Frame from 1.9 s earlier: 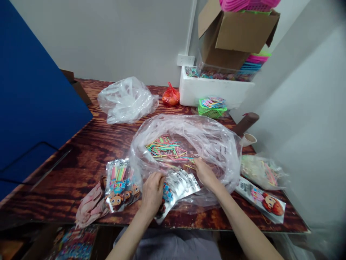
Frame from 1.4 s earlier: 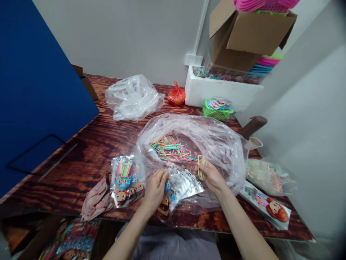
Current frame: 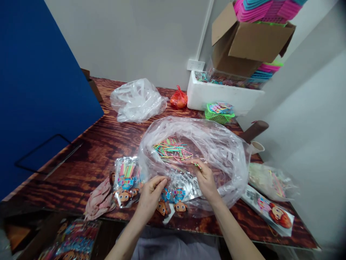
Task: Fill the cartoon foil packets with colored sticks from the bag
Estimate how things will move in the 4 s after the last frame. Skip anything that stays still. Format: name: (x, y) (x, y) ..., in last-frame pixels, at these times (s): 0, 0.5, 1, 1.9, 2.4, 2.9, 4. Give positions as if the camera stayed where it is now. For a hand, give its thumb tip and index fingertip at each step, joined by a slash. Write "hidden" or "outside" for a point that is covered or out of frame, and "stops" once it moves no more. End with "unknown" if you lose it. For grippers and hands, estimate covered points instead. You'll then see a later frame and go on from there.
cartoon foil packet: (167, 195) (167, 195) (167, 195) (170, 198) (168, 197) (166, 197) (121, 190)
bunch of colored sticks: (197, 166) (195, 168) (193, 169) (191, 161) (180, 169) (185, 167) (124, 178)
left hand: (167, 180)/(170, 183) (168, 181)/(171, 184) (168, 181)/(171, 183) (174, 182)/(177, 188) (172, 181)/(176, 182) (167, 182)/(171, 183) (123, 172)/(125, 171)
right hand: (192, 164)/(186, 163) (192, 169)/(185, 165) (189, 169)/(183, 167) (193, 154)/(191, 154) (178, 166)/(176, 169) (185, 160)/(182, 163) (167, 153)/(164, 152)

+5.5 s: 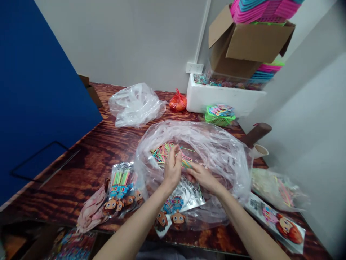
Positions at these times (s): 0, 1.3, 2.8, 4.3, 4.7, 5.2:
cartoon foil packet: (177, 204) hidden (176, 202) (169, 208) (170, 204) (124, 195)
bunch of colored sticks: (185, 165) (204, 175) (200, 187) (188, 172) (173, 188) (126, 185)
left hand: (181, 155)/(182, 149) (189, 184)/(189, 183) (175, 192)/(170, 187) (174, 190)/(175, 193) (169, 188)/(172, 185) (120, 180)/(122, 177)
right hand: (186, 169)/(188, 174) (201, 172)/(201, 170) (198, 186)/(191, 182) (188, 164)/(185, 167) (176, 177)/(174, 168) (173, 153)/(171, 155)

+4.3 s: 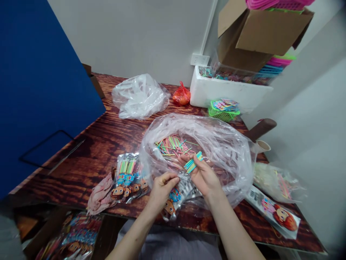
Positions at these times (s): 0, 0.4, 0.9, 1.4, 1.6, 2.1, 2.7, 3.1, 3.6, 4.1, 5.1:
cartoon foil packet: (174, 195) (176, 192) (132, 183) (131, 178) (130, 178) (131, 170) (121, 178) stops
cartoon foil packet: hidden hidden (175, 195) (175, 195) (175, 195) (175, 195) (175, 195) (175, 195) (175, 195) (172, 192) (169, 190)
bunch of colored sticks: (194, 162) (180, 177) (133, 174) (131, 169) (129, 168) (127, 168) stops
bunch of colored sticks: hidden hidden hidden hidden (174, 140) (180, 136) (195, 154) (209, 171) (212, 175) (209, 179) (203, 183)
left hand: (180, 179)/(180, 181) (175, 177)/(178, 174) (128, 168)/(129, 165) (122, 166)/(120, 160) (120, 166)/(119, 159) (136, 165)/(134, 155) (191, 168)/(191, 151) (177, 181)/(178, 172) (174, 183)/(173, 174) (170, 176)/(175, 175) (170, 175)/(167, 177)
right hand: (194, 154)/(190, 158) (183, 166)/(180, 158) (178, 145)/(175, 147) (175, 141)/(175, 141) (179, 141)/(178, 141) (181, 139)/(180, 141) (188, 167)/(185, 167) (205, 170)/(203, 169) (206, 175)/(202, 175) (205, 178)/(198, 177) (198, 181)/(192, 182)

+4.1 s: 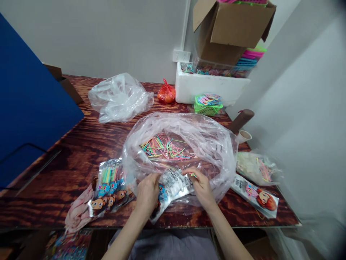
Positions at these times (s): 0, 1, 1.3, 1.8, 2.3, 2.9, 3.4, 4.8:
cartoon foil packet: (162, 193) (156, 192) (157, 193) (157, 193) (157, 193) (155, 194) (148, 195) (109, 187)
bunch of colored sticks: (193, 176) (187, 180) (189, 171) (179, 163) (166, 154) (149, 175) (145, 184) (111, 174)
left hand: (157, 178)/(162, 176) (153, 178)/(152, 180) (150, 178)/(153, 178) (153, 181)/(157, 182) (154, 182)/(160, 183) (149, 180)/(153, 176) (140, 180)/(143, 177) (129, 173)/(131, 165)
right hand: (190, 175)/(183, 175) (183, 179)/(177, 181) (187, 170)/(183, 172) (178, 152)/(177, 154) (166, 150)/(167, 148) (153, 160)/(150, 158) (142, 167)/(138, 167) (168, 145)/(169, 146)

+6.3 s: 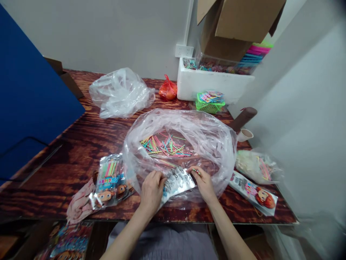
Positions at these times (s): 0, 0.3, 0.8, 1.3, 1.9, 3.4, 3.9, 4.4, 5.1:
cartoon foil packet: (167, 188) (166, 189) (160, 187) (159, 189) (159, 189) (158, 189) (157, 191) (150, 190) (111, 181)
bunch of colored sticks: (197, 172) (195, 173) (195, 173) (196, 174) (196, 174) (173, 148) (167, 160) (149, 181) (111, 170)
left hand: (164, 178)/(164, 181) (162, 175)/(164, 180) (160, 171)/(161, 173) (158, 169)/(162, 167) (154, 169)/(158, 167) (155, 175)/(160, 176) (154, 177)/(158, 177) (142, 178)/(146, 175) (98, 171)/(99, 165)
right hand: (192, 171)/(188, 172) (191, 172)/(186, 173) (191, 172)/(187, 173) (190, 172)/(186, 173) (190, 172)/(187, 173) (170, 144)/(169, 142) (162, 158)/(161, 159) (149, 150)/(139, 153) (151, 145)/(153, 141)

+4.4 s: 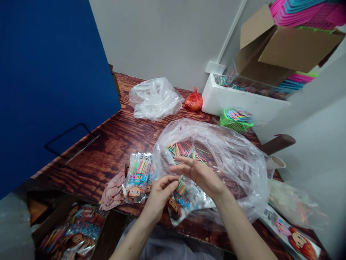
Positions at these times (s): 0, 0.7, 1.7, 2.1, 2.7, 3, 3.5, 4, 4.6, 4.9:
cartoon foil packet: (178, 196) (139, 177) (131, 176) stops
bunch of colored sticks: (181, 188) (141, 167) (133, 166) stops
bunch of colored sticks: hidden hidden (192, 183) (190, 155) (222, 177) (222, 186) (221, 192) (225, 192) (227, 195) (224, 193)
left hand: (177, 183)/(178, 180) (133, 165)/(132, 160) (182, 171)/(183, 163) (184, 178)/(187, 174) (201, 181)/(202, 178) (222, 190)/(221, 172) (196, 190)/(194, 182) (188, 186)/(187, 191) (186, 181)/(189, 173) (186, 178)/(185, 176)
right hand: (189, 158)/(175, 158) (176, 150)/(176, 147) (186, 177)/(185, 179) (188, 160)/(188, 160) (217, 175)/(216, 174) (216, 187)/(214, 185) (217, 190)/(213, 191) (218, 188)/(212, 186) stops

